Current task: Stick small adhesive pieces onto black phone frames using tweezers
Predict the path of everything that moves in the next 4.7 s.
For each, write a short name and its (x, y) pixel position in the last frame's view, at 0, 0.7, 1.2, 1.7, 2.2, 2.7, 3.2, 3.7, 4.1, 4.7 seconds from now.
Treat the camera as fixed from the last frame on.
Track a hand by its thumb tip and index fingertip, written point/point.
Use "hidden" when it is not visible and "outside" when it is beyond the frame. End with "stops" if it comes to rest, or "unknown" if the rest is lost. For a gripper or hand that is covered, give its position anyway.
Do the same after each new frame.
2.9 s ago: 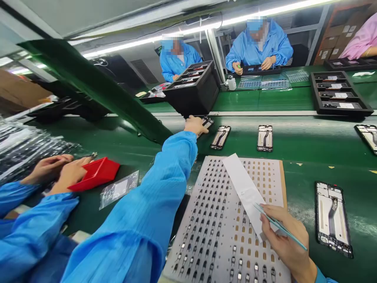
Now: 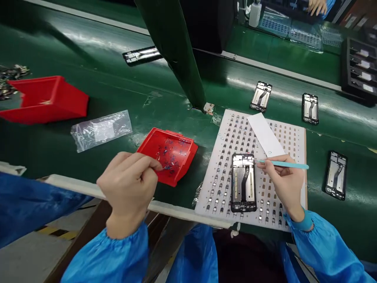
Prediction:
teal tweezers: (283, 164) (269, 160) (269, 160) (283, 165) (320, 183) (318, 182) (317, 179) (283, 156) (269, 154) (269, 154)
left hand: (137, 163)/(160, 167) (230, 165)/(241, 158) (232, 164)/(244, 155) (233, 166)/(245, 156) (235, 143)/(237, 142) (279, 190)/(285, 183) (280, 196)/(288, 189) (242, 163)/(250, 159) (236, 159)/(245, 154) (237, 161)/(247, 155)
right hand: (265, 162)/(267, 163) (253, 158)/(255, 158) (254, 158)/(255, 158) (265, 161)/(267, 162) (300, 177)/(301, 176) (303, 184)/(303, 181) (301, 181)/(301, 181) (267, 158)/(269, 158) (254, 154)/(256, 155) (253, 154)/(255, 156)

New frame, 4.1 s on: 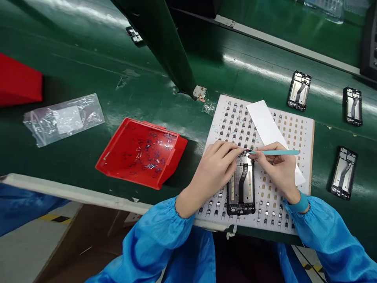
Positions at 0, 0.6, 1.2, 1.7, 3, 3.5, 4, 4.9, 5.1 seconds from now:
teal tweezers: (274, 153) (274, 153) (272, 159) (271, 161) hidden hidden (325, 187) (313, 115) (311, 115)
black phone frame: (241, 183) (242, 184) (242, 184) (242, 185) (256, 41) (256, 60) stops
black phone frame: (135, 35) (135, 35) (135, 35) (135, 35) (135, 35) (190, 16) (231, 1) (248, 180) (249, 180)
left hand: (234, 157)/(244, 151) (235, 159)/(247, 151) (235, 158)/(247, 151) (234, 155)/(246, 150) (241, 64)/(235, 51) unknown

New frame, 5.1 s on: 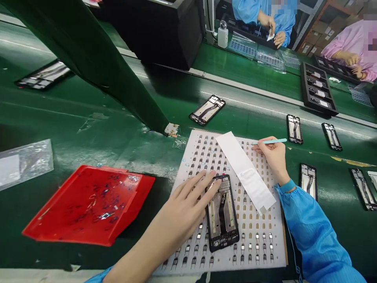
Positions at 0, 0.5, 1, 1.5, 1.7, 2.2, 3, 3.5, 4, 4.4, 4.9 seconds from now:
teal tweezers: (270, 141) (270, 141) (270, 141) (273, 169) (264, 194) (253, 214) (246, 179) (246, 181) (297, 186) (288, 202) (288, 199)
black phone frame: (221, 212) (222, 212) (221, 212) (220, 213) (218, 213) (218, 213) (218, 213) (221, 213) (222, 210) (222, 203) (222, 203)
left hand: (196, 202)/(222, 183) (200, 196)/(218, 178) (199, 194)/(217, 178) (207, 191)/(217, 182) (214, 196)/(220, 195) (207, 202)/(209, 210) (132, 206)/(141, 197) (212, 191)/(222, 179) (218, 188)/(224, 178) (262, 227)/(267, 213) (259, 225)/(265, 212)
right hand: (257, 140)/(260, 143) (256, 140)/(259, 143) (255, 141)/(257, 143) (254, 167)/(257, 168) (240, 198)/(242, 196) (229, 213)/(229, 211) (229, 180)/(233, 180) (228, 180)/(231, 180) (279, 183)/(281, 183) (275, 206)/(275, 203) (274, 204)/(274, 203)

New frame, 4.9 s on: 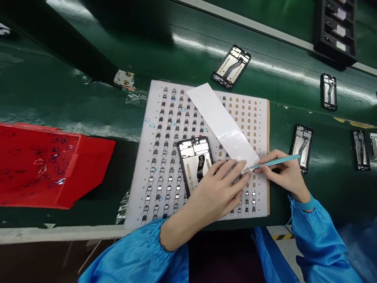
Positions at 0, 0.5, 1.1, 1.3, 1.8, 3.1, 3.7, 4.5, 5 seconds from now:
teal tweezers: (275, 162) (276, 162) (219, 133) (221, 132) (222, 133) (219, 145) (247, 146) (276, 158) (282, 164)
black phone frame: (197, 166) (197, 166) (196, 175) (197, 175) (195, 175) (195, 177) (191, 178) (200, 175) (191, 114)
left hand: (241, 187)/(250, 175) (241, 186)/(250, 175) (178, 145)/(190, 138) (182, 144)/(193, 137) (183, 145)/(194, 136) (186, 148)/(199, 140) (97, 157)/(119, 145) (213, 173)/(187, 144) (199, 137)/(175, 84)
right hand: (259, 167)/(260, 166) (260, 167)/(260, 166) (197, 137)/(207, 139) (199, 136)/(207, 137) (202, 136)/(208, 138) (203, 146)/(200, 146) (226, 146)/(222, 144) (257, 157)/(256, 152) (263, 162)/(260, 156)

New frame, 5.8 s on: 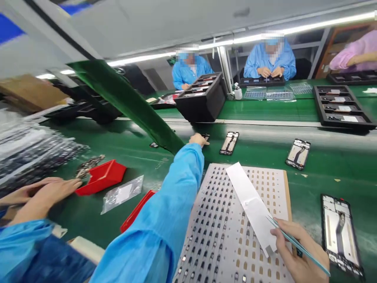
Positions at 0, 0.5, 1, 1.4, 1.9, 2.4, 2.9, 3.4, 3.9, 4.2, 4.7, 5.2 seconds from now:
teal tweezers: (298, 245) (305, 224) (263, 169) (265, 169) (254, 198) (233, 225) (246, 209) (248, 205) (247, 205) (254, 207) (298, 244) (296, 242)
black phone frame: hidden hidden (228, 236) (225, 236) (215, 235) (220, 235) (220, 235) (220, 235) (227, 238) (229, 237) (227, 227) (227, 227)
right hand: (279, 235)/(275, 228) (284, 215)/(285, 213) (251, 168)/(257, 171) (251, 169)/(257, 171) (240, 194)/(246, 197) (220, 227)/(221, 228) (231, 210)/(233, 210) (234, 205)/(237, 205) (233, 206)/(235, 205) (240, 206)/(243, 204) (283, 248)/(285, 245) (279, 247)/(281, 245)

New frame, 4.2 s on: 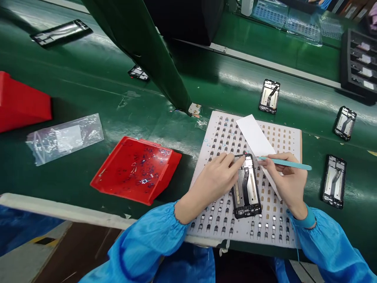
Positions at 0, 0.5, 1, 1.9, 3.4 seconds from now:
teal tweezers: (285, 163) (314, 191) (312, 189) (270, 154) (271, 156)
black phone frame: (246, 186) (242, 178) (242, 178) (245, 187) (245, 188)
left hand: (234, 166)/(244, 156) (272, 212)/(284, 202) (271, 209)/(283, 198) (234, 165)/(242, 156) (231, 166)/(243, 156)
right hand: (266, 161)/(269, 158) (299, 193)/(299, 191) (296, 193)/(295, 191) (253, 155)/(256, 155) (255, 156)/(257, 157)

